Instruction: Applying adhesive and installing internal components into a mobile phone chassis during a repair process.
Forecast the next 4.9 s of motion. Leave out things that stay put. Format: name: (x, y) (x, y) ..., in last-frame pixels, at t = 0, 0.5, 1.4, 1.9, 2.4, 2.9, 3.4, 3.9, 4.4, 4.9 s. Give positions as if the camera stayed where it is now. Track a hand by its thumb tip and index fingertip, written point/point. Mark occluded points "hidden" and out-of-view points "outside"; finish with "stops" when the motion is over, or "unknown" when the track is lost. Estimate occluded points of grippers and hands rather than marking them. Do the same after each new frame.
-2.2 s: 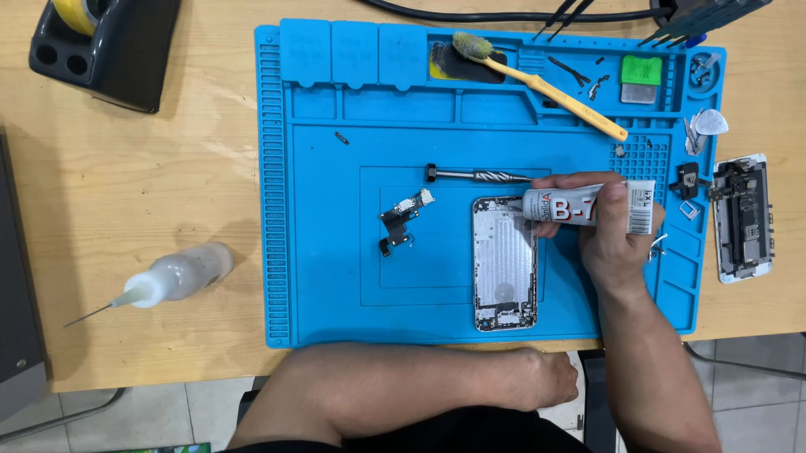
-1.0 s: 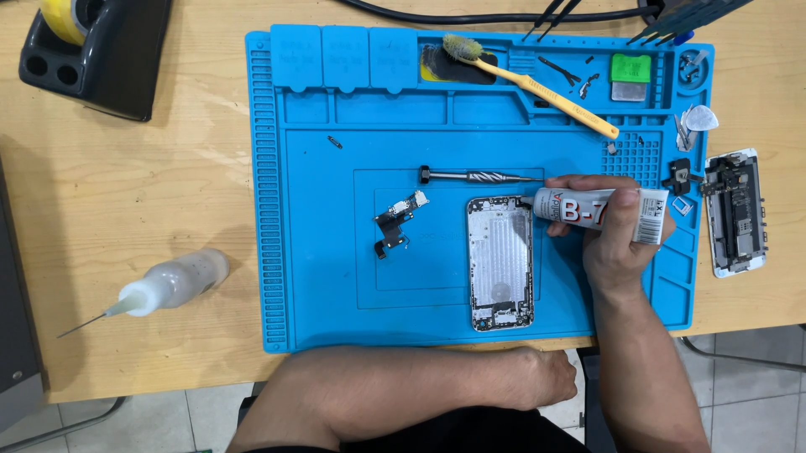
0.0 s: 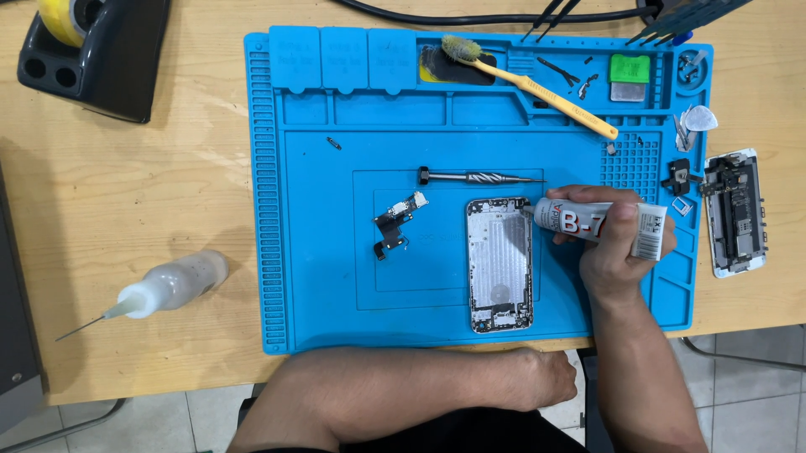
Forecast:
B-7000 glue tube: (596, 224) (581, 238) (580, 230) (585, 233) (773, 342) outside outside outside outside outside
small white glue cap: hidden hidden hidden hidden hidden (535, 452) outside outside (535, 452) (805, 304)
left hand: (529, 389)/(545, 392) (529, 393)/(549, 393) (534, 387)/(546, 392) (531, 391)/(548, 393) (552, 367)/(556, 383) outside/(551, 443) outside outside outside/(551, 443) (410, 223)/(392, 211)
right hand: (621, 203)/(577, 205) (601, 224)/(567, 209) (603, 214)/(562, 206) (608, 217)/(564, 211) (736, 326)/(781, 270) outside/(687, 419) outside/(645, 420) outside/(650, 425) outside/(593, 416) outside

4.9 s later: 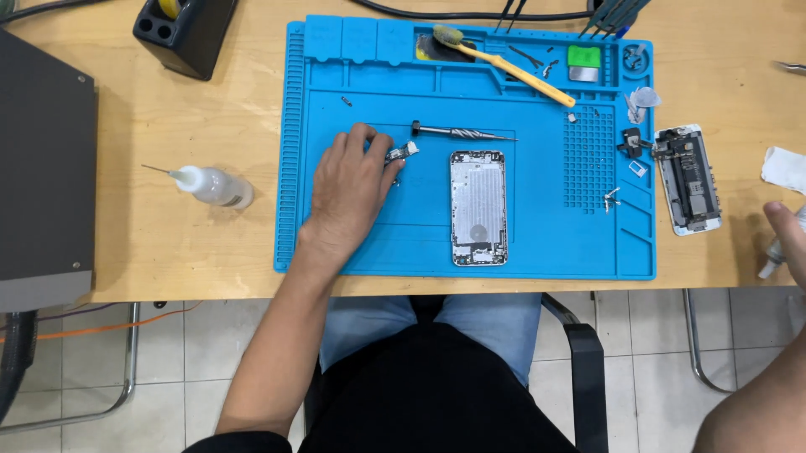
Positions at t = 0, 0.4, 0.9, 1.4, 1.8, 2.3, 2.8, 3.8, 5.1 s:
B-7000 glue tube: (787, 237) (789, 186) (699, 161) (699, 161) (699, 161) (699, 161) (699, 161) (699, 161) hidden
silver phone chassis: (479, 208) (479, 208) (478, 208) (488, 221) (452, 300) (457, 326) (486, 299) (491, 312) (467, 324)
black charging port flex cable: (395, 157) (376, 167) (374, 202) (363, 219) (418, 258) (447, 264) (365, 194) hidden (372, 192)
tiny black grille strip: (346, 101) (346, 101) (346, 101) (346, 101) (346, 101) (346, 101) (346, 101) (431, 182) hidden
left hand: (400, 162)/(386, 149) (378, 166)/(380, 164) (376, 202)/(375, 198) (360, 221)/(364, 215) (422, 269)/(412, 253) (447, 277)/(435, 257) (376, 200)/(365, 184) (426, 185)/(426, 185) (476, 232)/(469, 238)
right hand: (770, 199)/(778, 194) (763, 186)/(770, 176) (469, 209)/(497, 155) (477, 220)/(476, 189) (445, 303)/(448, 239) (455, 334)/(452, 257) (481, 301)/(463, 257) (523, 314)/(488, 232) (463, 348)/(430, 321)

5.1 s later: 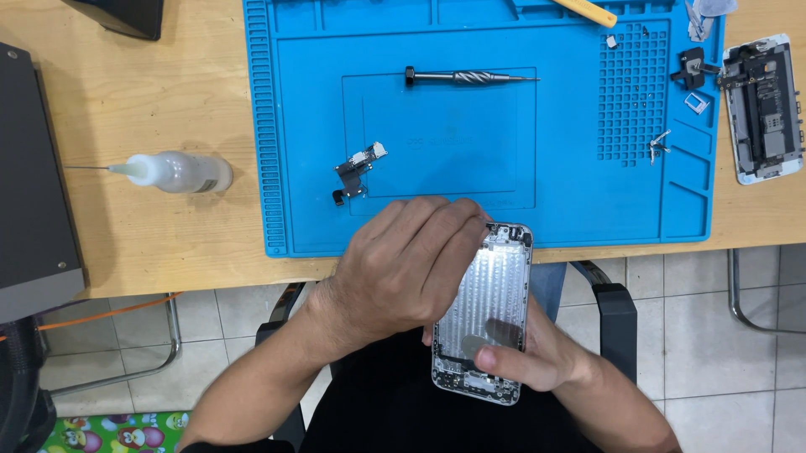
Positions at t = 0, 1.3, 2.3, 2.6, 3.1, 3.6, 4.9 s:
left hand: (485, 218)/(477, 226) (462, 223)/(460, 233) (449, 215)/(449, 239) (436, 215)/(444, 242) (456, 217)/(454, 232) (431, 217)/(442, 243) (438, 234)/(456, 246)
right hand: (473, 355)/(436, 318) (464, 352)/(435, 336) (455, 342)/(445, 281) (453, 343)/(443, 283) (458, 343)/(449, 296) (455, 345)/(444, 282) (481, 341)/(435, 320)

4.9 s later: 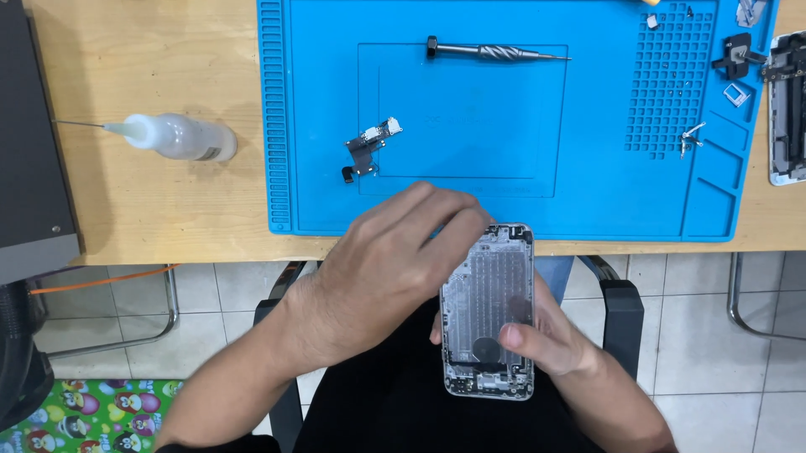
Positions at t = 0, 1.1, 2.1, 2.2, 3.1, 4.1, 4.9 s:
silver phone chassis: (487, 311) (540, 329) (505, 333) (505, 333) (516, 332) (534, 337) (507, 335)
left hand: (458, 218)/(478, 232) (508, 336)/(507, 308) (492, 216)/(500, 239) (492, 215)/(500, 238) (484, 217)/(493, 248) (501, 271)/(478, 263) (494, 258)/(483, 257)
right hand: (499, 334)/(447, 308) (498, 340)/(515, 282) (489, 365)/(480, 334) (484, 365)/(486, 339) (503, 361)/(494, 333) (542, 377)/(472, 326) (490, 368)/(463, 345)

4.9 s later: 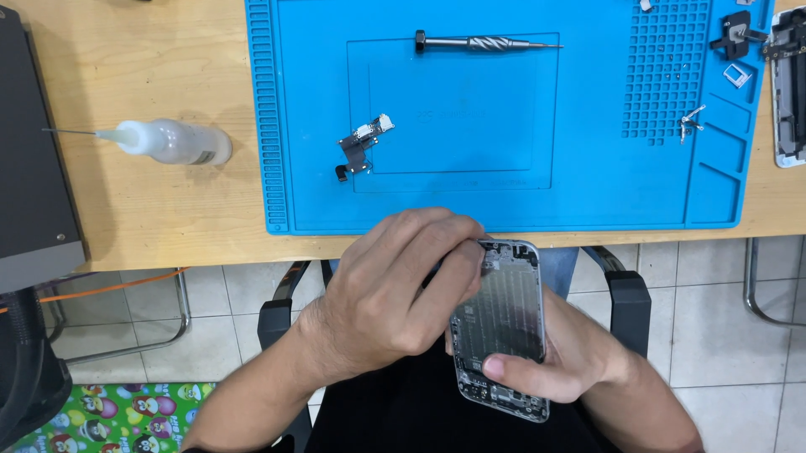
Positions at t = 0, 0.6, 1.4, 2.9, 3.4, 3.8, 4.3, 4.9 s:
silver phone chassis: (499, 328) (502, 326) (489, 327) (490, 323) (511, 318) (523, 338) (525, 310) (505, 271)
left hand: (480, 250)/(471, 250) (476, 245)/(474, 247) (447, 229)/(494, 246) (440, 226)/(497, 236) (466, 263)/(467, 226) (520, 342)/(523, 315) (514, 349)/(508, 285) (471, 304)/(471, 253)
right hand: (480, 361)/(455, 340) (494, 361)/(451, 327) (464, 357)/(441, 297) (473, 352)/(446, 296) (496, 343)/(458, 252) (501, 327)/(490, 315) (500, 314)/(498, 314) (566, 205)/(567, 177)

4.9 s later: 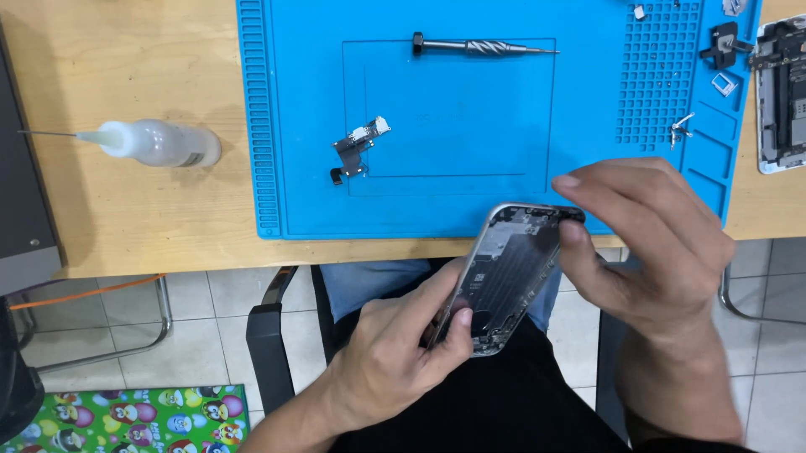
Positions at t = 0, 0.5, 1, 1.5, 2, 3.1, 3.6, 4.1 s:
silver phone chassis: (504, 279) (515, 274) (514, 270) (481, 281) (476, 305) (537, 351) (545, 350) (543, 349)
left hand: (470, 313)/(470, 261) (478, 320)/(481, 272) (478, 312)/(486, 268) (421, 344)/(404, 280) (400, 351)/(388, 295) (526, 202)/(540, 197) (545, 260)/(523, 277) (535, 269)/(507, 284)
right hand: (565, 214)/(565, 186) (557, 193)/(552, 205) (543, 197)/(562, 198) (639, 266)/(621, 219) (633, 320)/(614, 254) (625, 331)/(512, 180) (605, 325)/(500, 192) (611, 351)/(507, 174)

